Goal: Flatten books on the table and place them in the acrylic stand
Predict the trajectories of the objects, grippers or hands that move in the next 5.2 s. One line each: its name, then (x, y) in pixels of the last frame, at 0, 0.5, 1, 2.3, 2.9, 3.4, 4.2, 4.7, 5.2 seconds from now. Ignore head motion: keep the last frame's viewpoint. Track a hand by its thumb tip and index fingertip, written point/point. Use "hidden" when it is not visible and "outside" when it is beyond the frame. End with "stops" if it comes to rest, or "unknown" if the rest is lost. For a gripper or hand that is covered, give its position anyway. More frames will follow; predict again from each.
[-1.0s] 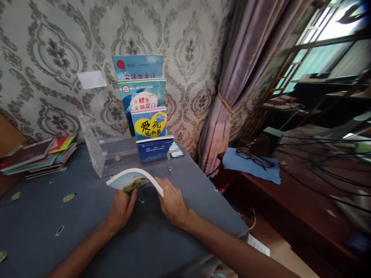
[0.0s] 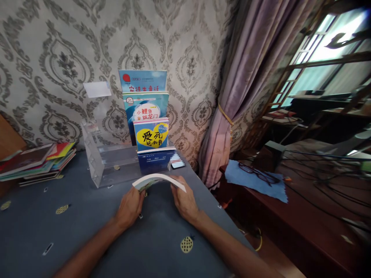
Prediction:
green picture book with a girl on the cover: (158, 181) (164, 171) (160, 149) (154, 157) stops
left hand: (143, 191)/(143, 196) (144, 176)/(146, 175) (139, 158)/(139, 155) (141, 162)/(136, 161) (141, 161)/(138, 162) (141, 160)/(138, 161) (139, 152)/(137, 142) stops
right hand: (172, 186)/(167, 178) (175, 168)/(170, 165) (171, 149)/(167, 145) (169, 158)/(166, 154) (169, 154)/(165, 152) (169, 153)/(166, 151) (167, 142)/(166, 134) stops

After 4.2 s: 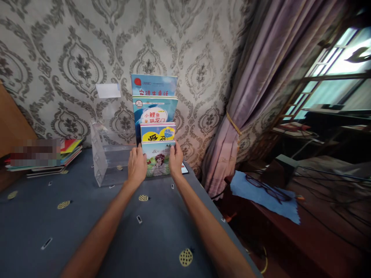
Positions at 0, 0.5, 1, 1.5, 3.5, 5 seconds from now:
left hand: (143, 155)/(142, 144) (143, 153)/(143, 144) (143, 154)/(143, 144) (144, 151)/(141, 140) (131, 164)/(131, 153) unknown

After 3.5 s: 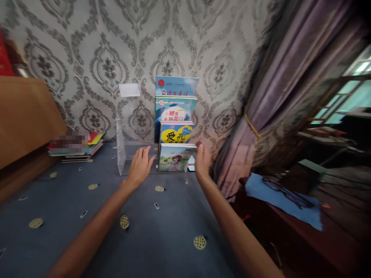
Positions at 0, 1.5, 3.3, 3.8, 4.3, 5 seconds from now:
dark brown book with a white barcode label: (68, 141) hidden (73, 186) (75, 190) (76, 199) (82, 209)

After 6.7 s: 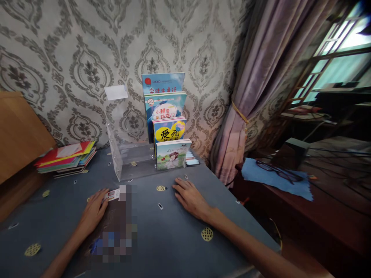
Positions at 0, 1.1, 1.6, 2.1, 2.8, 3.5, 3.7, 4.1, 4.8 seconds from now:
dark brown book with a white barcode label: (114, 223) (133, 223) (139, 222) (148, 221) (157, 219) (170, 214) (171, 218) (173, 199) (174, 221)
left hand: (106, 199)/(109, 191) (125, 198)/(128, 189) (131, 196)/(135, 188) (137, 195)/(141, 187) (143, 194)/(146, 186) (156, 190)/(160, 182) (158, 192)/(161, 183) (158, 196)/(162, 185) (159, 193)/(164, 186)
right hand: (176, 193)/(171, 188) (167, 191)/(162, 185) (168, 191)/(163, 185) (170, 188)/(164, 185) (175, 187)/(165, 183) (179, 182)/(170, 178) (179, 182)/(171, 178) (180, 184)/(174, 176) (177, 186)/(170, 182)

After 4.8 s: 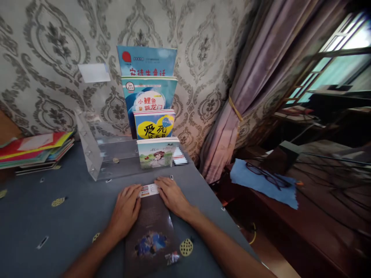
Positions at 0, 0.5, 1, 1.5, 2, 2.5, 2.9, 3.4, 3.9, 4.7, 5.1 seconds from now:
dark brown book with a white barcode label: (151, 228) (149, 229) (150, 227) (150, 227) (149, 227) (136, 221) stops
left hand: (138, 196)/(144, 188) (137, 197)/(144, 188) (138, 197)/(145, 188) (138, 197)/(145, 188) (139, 197)/(144, 188) (144, 190)/(148, 187) (166, 205)/(157, 191) (163, 205)/(159, 194) (164, 205)/(159, 195) (164, 203)/(160, 197) (161, 204)/(160, 198)
right hand: (159, 188)/(152, 183) (146, 203)/(140, 190) (151, 196)/(146, 187) (152, 194)/(147, 188) (152, 194)/(148, 188) (161, 185)/(158, 183) (162, 184)/(159, 180) (163, 181)/(159, 179) (165, 180)/(159, 179) stops

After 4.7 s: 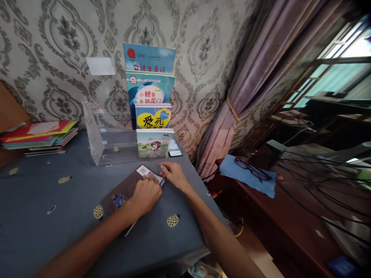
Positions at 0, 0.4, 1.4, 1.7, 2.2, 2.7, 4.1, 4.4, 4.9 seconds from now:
right hand: (161, 166)/(156, 165) (161, 166)/(157, 165) (161, 166)/(156, 166) (161, 166)/(156, 165) (161, 165)/(157, 164) (168, 177)/(162, 175) (167, 184)/(159, 182) (167, 186)/(159, 183) (164, 189)/(161, 185)

